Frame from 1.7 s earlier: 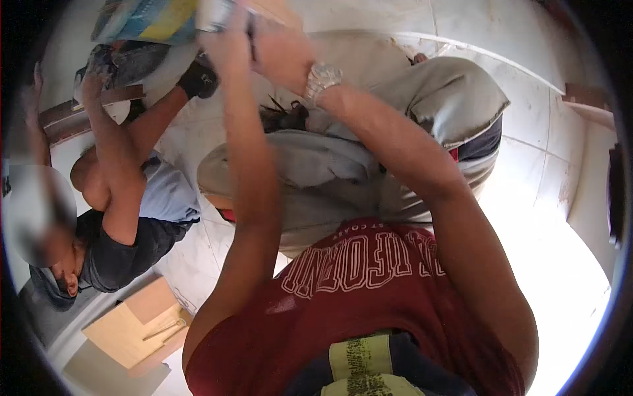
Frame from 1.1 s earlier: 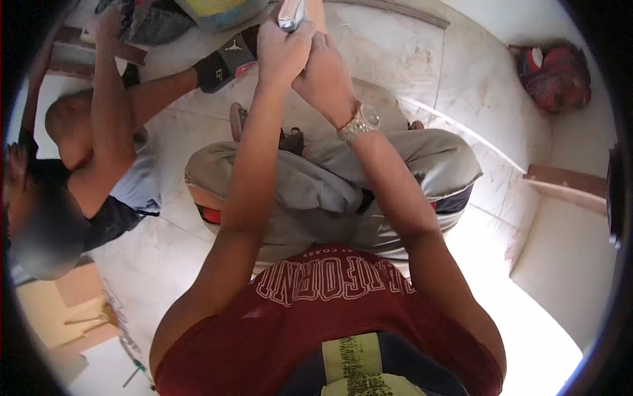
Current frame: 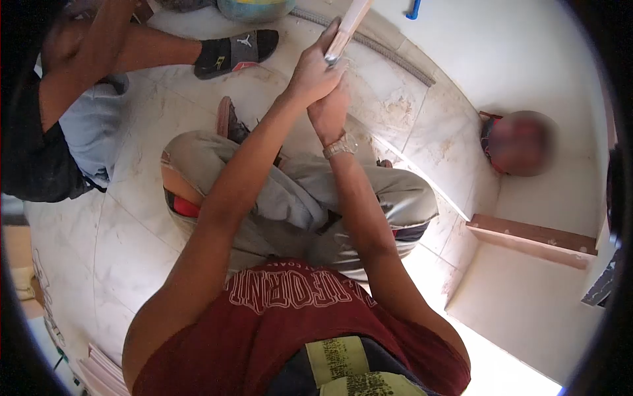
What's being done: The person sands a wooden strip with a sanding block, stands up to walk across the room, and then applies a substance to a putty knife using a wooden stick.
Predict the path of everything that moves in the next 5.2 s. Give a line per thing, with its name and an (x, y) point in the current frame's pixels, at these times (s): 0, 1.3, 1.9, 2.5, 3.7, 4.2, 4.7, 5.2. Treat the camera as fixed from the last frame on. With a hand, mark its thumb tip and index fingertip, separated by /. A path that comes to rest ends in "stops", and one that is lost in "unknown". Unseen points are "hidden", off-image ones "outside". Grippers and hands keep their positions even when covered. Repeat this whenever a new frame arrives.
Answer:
sanding block: (335, 49) (321, 56) (316, 83) (312, 70) (319, 84) (319, 78) (310, 82) (318, 84)
left hand: (340, 58)/(337, 26) (330, 61)/(332, 41) (323, 89)/(315, 87) (320, 77)/(316, 70) (335, 95)/(326, 75) (336, 78)/(315, 62) (333, 88)/(313, 72) (336, 91)/(317, 77)
right hand: (307, 82)/(325, 69) (303, 84)/(322, 78) (301, 109)/(313, 98) (358, 96)/(365, 94) (322, 98)/(332, 96) (316, 67)/(329, 72) (316, 86)/(331, 89) (312, 89)/(324, 90)

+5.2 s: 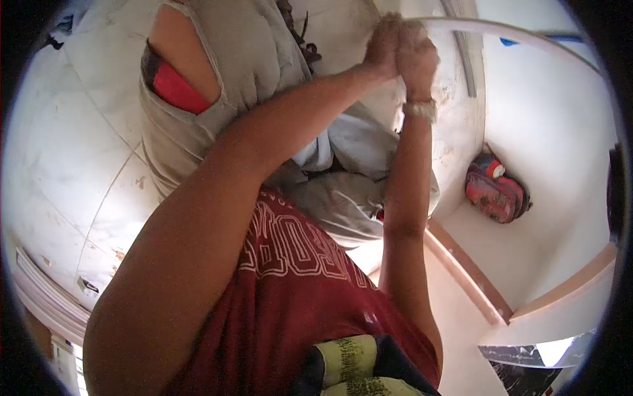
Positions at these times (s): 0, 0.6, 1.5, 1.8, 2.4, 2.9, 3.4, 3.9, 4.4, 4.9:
sanding block: (408, 28) (406, 50) hidden hidden hidden hidden (399, 72) (383, 49) (375, 43) (394, 64)
left hand: (416, 46)/(407, 19) (373, 32)/(386, 26) unknown
right hand: (404, 29)/(410, 37) (440, 55)/(442, 55) unknown

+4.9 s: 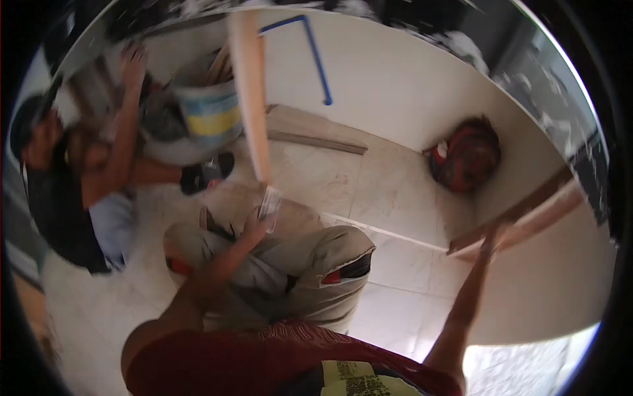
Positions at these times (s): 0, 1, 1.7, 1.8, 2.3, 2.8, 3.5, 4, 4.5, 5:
sanding block: (269, 208) (353, 229) (342, 229) (341, 230) (341, 233) (555, 214) (552, 26) hidden hidden hidden
left hand: (273, 214)/(270, 210) (242, 57)/(241, 58) (263, 185)/(261, 178) (261, 181)/(258, 177) (246, 170)/(246, 168) (164, 313)/(151, 305) (178, 365)/(165, 366) (177, 360)/(162, 362) (179, 354)/(166, 356) (180, 351)/(171, 351)
right hand: (508, 202)/(521, 202) (354, 212)/(357, 205) (336, 214)/(345, 204) (335, 214)/(344, 203) (336, 218)/(343, 205) (546, 170)/(548, 119) unknown

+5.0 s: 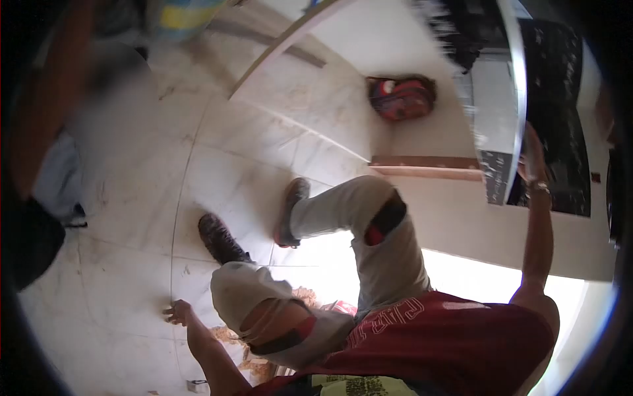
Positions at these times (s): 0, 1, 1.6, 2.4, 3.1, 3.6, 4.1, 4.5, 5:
left hand: (169, 300)/(158, 306) outside unknown
right hand: (529, 129)/(519, 124) (493, 113)/(489, 104) unknown

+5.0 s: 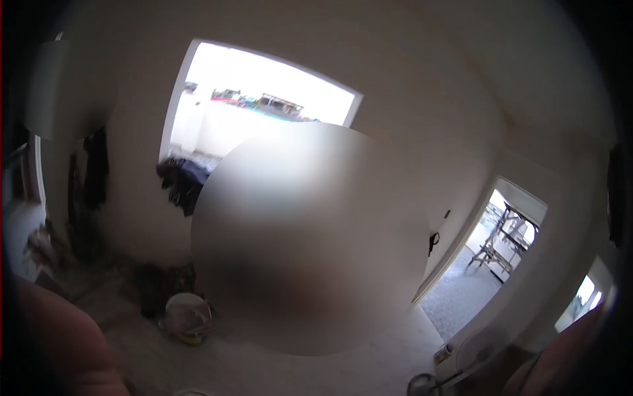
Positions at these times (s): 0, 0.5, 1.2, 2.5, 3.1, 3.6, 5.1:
putty knife with gray blade: hidden hidden (186, 326) (177, 333) (183, 334) (183, 333) (199, 323)
wide putty knife with dark blade: hidden hidden (173, 306) (173, 306) (173, 313) (170, 308) (188, 293)
thin wooden stick: hidden (173, 282) (189, 315) (185, 301) stops
left hand: (273, 375)/(290, 357) (129, 300)/(126, 291) (190, 340)/(190, 345) (177, 338)/(180, 334) (181, 336)/(183, 336) (181, 336)/(185, 336) (192, 322)/(193, 324)
right hand: (403, 357)/(397, 337) (252, 274)/(248, 265) (194, 309)/(192, 303) (186, 316)/(185, 308) (186, 320)/(183, 312) (182, 316)/(181, 315) (204, 299)/(198, 305)

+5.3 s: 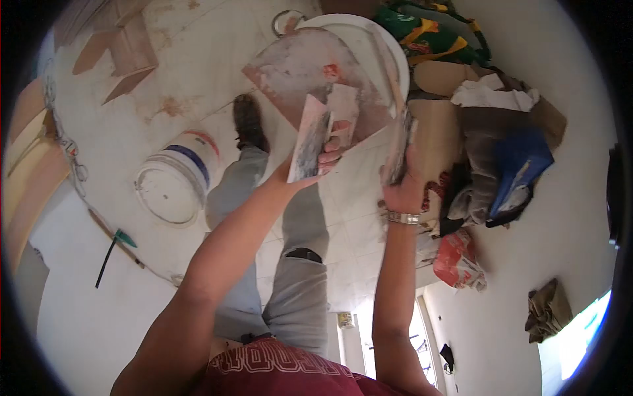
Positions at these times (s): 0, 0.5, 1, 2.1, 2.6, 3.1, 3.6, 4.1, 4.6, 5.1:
putty knife with gray blade: (310, 139) (287, 129) (237, 140) (241, 137) (289, 144) (320, 157) (299, 169) (282, 178) (276, 161) (284, 146)
wide putty knife with dark blade: (401, 147) (357, 156) (324, 140) (377, 129) (365, 135) (378, 163) (357, 151) (318, 133) (275, 122) (290, 140)
left hand: (322, 124)/(346, 124) (266, 112)/(275, 114) (243, 129)/(262, 129) (246, 130)/(268, 127) (276, 121)/(291, 121) (312, 155)/(314, 144) (296, 188)/(310, 182) (269, 164)/(272, 170) (263, 153)/(267, 169) (273, 165)/(284, 161)
right hand: (411, 151)/(402, 139) (365, 152)/(368, 135) (338, 136)/(338, 122) (390, 108)/(336, 105) (376, 136)/(379, 122) (387, 170)/(387, 157) (367, 167)/(369, 151) (339, 152)/(334, 141) (303, 154)/(319, 133) (279, 179)/(298, 140)

